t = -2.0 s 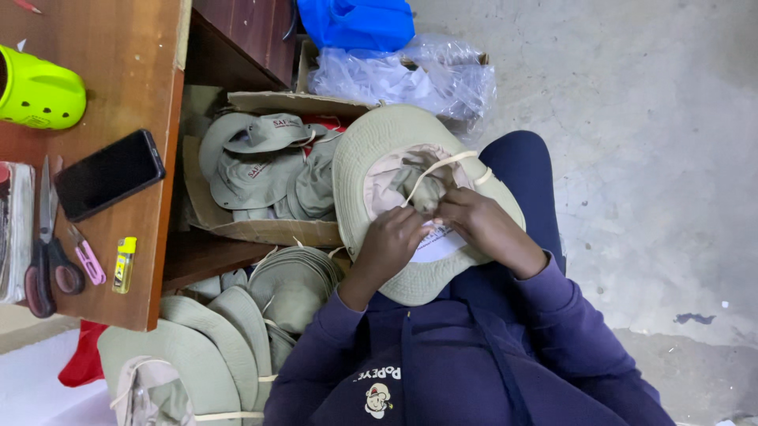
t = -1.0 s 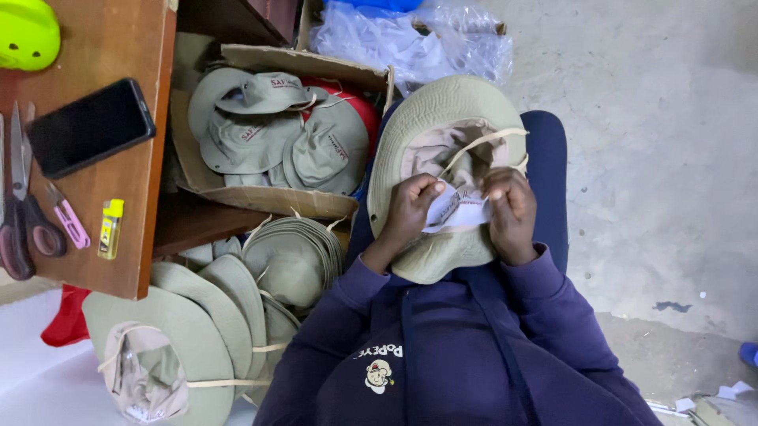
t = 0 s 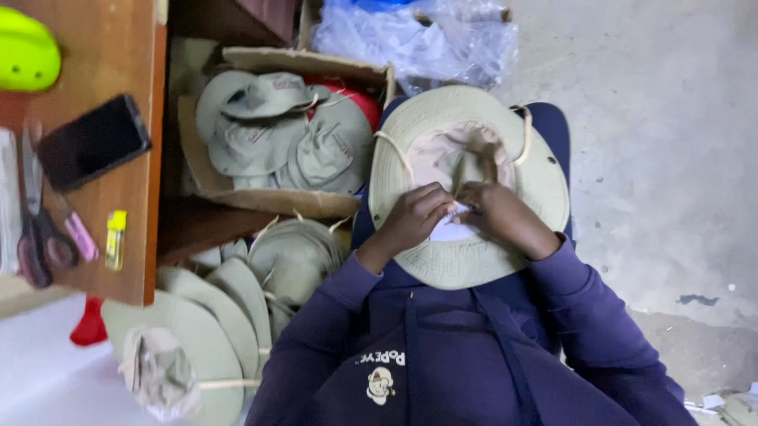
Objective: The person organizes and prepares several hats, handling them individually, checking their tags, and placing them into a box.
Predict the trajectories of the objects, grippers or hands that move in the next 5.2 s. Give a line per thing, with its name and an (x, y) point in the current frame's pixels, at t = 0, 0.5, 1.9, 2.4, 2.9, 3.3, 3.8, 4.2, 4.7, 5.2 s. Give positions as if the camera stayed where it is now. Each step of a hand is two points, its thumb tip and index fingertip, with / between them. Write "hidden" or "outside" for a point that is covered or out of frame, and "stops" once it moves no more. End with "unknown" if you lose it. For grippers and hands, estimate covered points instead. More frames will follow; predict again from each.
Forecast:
khaki bucket hat: (467, 185) (452, 223) (458, 177) (457, 160) (461, 154) (464, 150) (468, 147) (435, 192) (444, 196) (453, 181)
white backing paper: (452, 225) (473, 265) (420, 218) (420, 206) (436, 244) (428, 207) (459, 260) (391, 181) (460, 143) (434, 46)
left hand: (456, 215)/(447, 211) (462, 259)/(465, 254) (416, 205)/(405, 195) (417, 178)/(406, 192) (444, 226)/(443, 214) (431, 189)/(424, 181) (461, 241)/(461, 241) (401, 156)/(400, 167) (482, 123)/(479, 123) (444, 37)/(436, 32)
right hand: (457, 220)/(453, 207) (470, 254)/(468, 251) (410, 188)/(435, 196) (403, 168)/(408, 183) (416, 135)/(423, 155) (418, 158)/(436, 167) (432, 139)/(440, 152) (413, 217)/(417, 227) (497, 72)/(478, 49) (472, 84)/(458, 87)

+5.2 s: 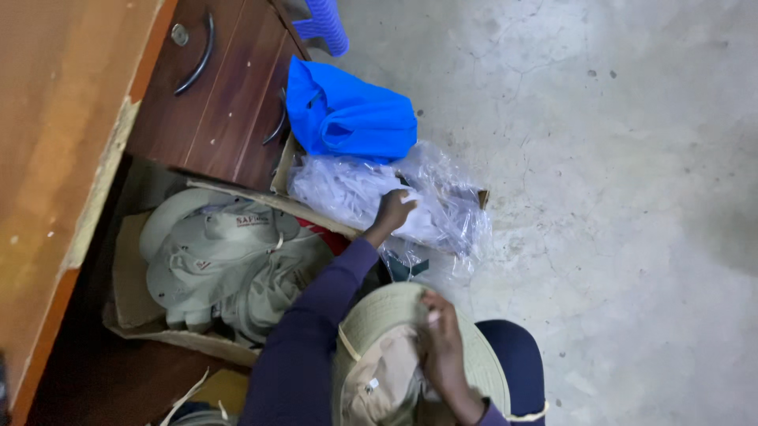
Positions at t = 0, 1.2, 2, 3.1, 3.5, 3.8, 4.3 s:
khaki bucket hat: (409, 367) outside outside outside stops
khaki bucket hat: (278, 290) (278, 290) (278, 290) (286, 285) (295, 275) (280, 293) (374, 332)
left hand: (419, 204)/(412, 193) (343, 416)/(318, 344) outside (288, 292)/(291, 284) (297, 281)/(298, 281) (257, 296)/(267, 287) (281, 232)/(297, 235)
right hand: (437, 314)/(424, 298) (444, 409)/(464, 400) outside (350, 398)/(351, 403) (356, 380)/(354, 386) (378, 344)/(390, 317) (417, 368)/(406, 347)

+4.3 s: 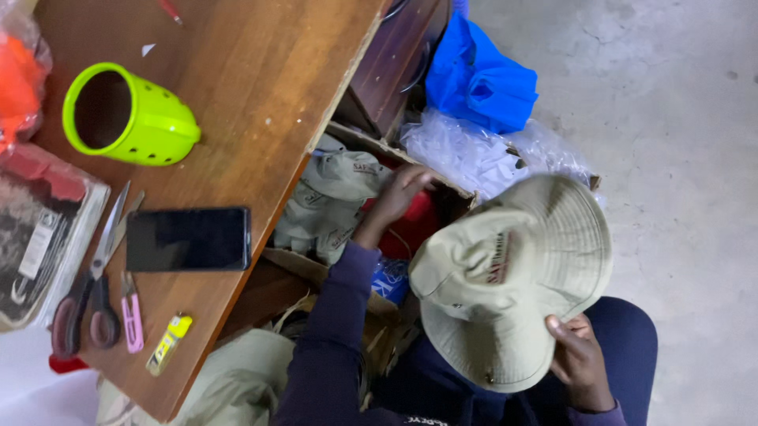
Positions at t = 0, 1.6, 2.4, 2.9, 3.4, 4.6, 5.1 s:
khaki bucket hat: (346, 178) (596, 423) (605, 391) (605, 391) (605, 391) hidden hidden
khaki bucket hat: (314, 215) (314, 215) (324, 208) (318, 205) (501, 251) (609, 391) (609, 391)
khaki bucket hat: hidden hidden hidden hidden (321, 240) (321, 240) (320, 224)
left hand: (412, 180)/(423, 187) outside (326, 239)/(321, 224) (309, 225)/(311, 211) (496, 331)/(503, 324) (415, 245)/(416, 253) (341, 229)/(342, 232)
right hand: (548, 318)/(533, 299) (560, 408)/(565, 359) (568, 384)/(592, 343) (566, 387)/(588, 348) (651, 419)/(649, 384) (558, 392)/(567, 355) (552, 379)/(562, 343)

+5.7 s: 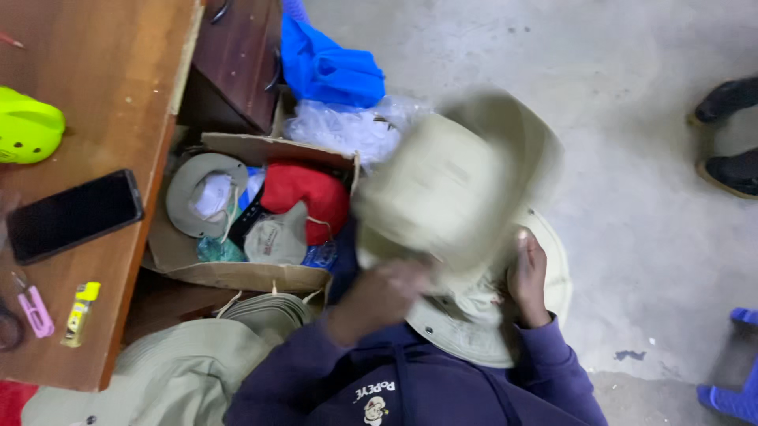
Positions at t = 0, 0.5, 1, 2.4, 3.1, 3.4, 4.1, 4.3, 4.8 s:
khaki bucket hat: (456, 189) (485, 275) (495, 258) (477, 225) hidden hidden hidden hidden hidden
khaki bucket hat: (207, 195) (207, 195) (207, 195) (234, 203) (415, 328) (447, 279) (535, 262) stops
khaki bucket hat: (277, 237) (277, 237) (277, 237) (276, 233) (503, 200) (565, 274) (511, 253) (508, 240) (495, 259)
left hand: (417, 286)/(422, 279) (449, 352)/(466, 349) (456, 338)/(474, 338) (248, 235)/(251, 239) (407, 246)/(397, 243) (515, 256)/(495, 259) (461, 328)/(477, 330) (461, 321)/(487, 310) (461, 336)/(464, 326)
right hand: (526, 234)/(504, 226) (618, 247)/(609, 229) (451, 245)/(456, 218) (448, 211)/(447, 209) (544, 263)/(551, 238) (584, 275)/(590, 259) (602, 290)/(594, 269) (652, 297)/(643, 260) (579, 275)/(563, 252)

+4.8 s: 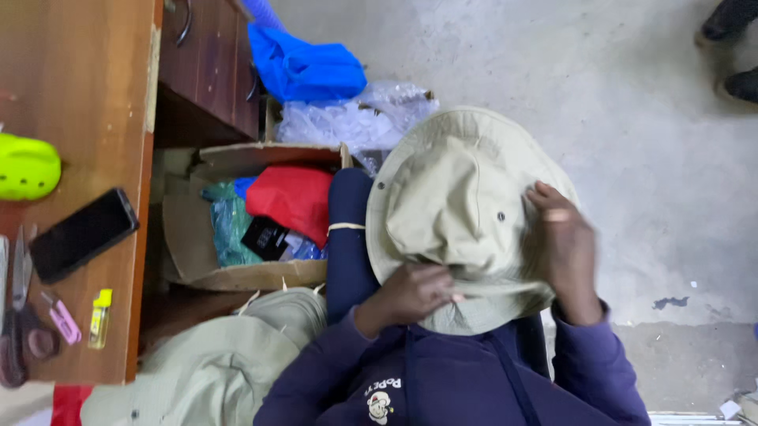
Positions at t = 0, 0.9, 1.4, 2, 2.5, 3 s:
khaki bucket hat: (471, 215) (404, 217) (365, 260) (372, 259) (376, 260) (413, 240)
left hand: (453, 297)/(455, 287) (400, 265)/(398, 239) (372, 288)/(358, 270) (348, 235)/(356, 251) (371, 241)/(364, 251) (106, 327)/(89, 320)
right hand: (549, 212)/(532, 193) (446, 216)/(415, 211) (442, 186)/(379, 191) (443, 247)/(426, 240) (452, 272)/(435, 264) (473, 262)/(454, 265)

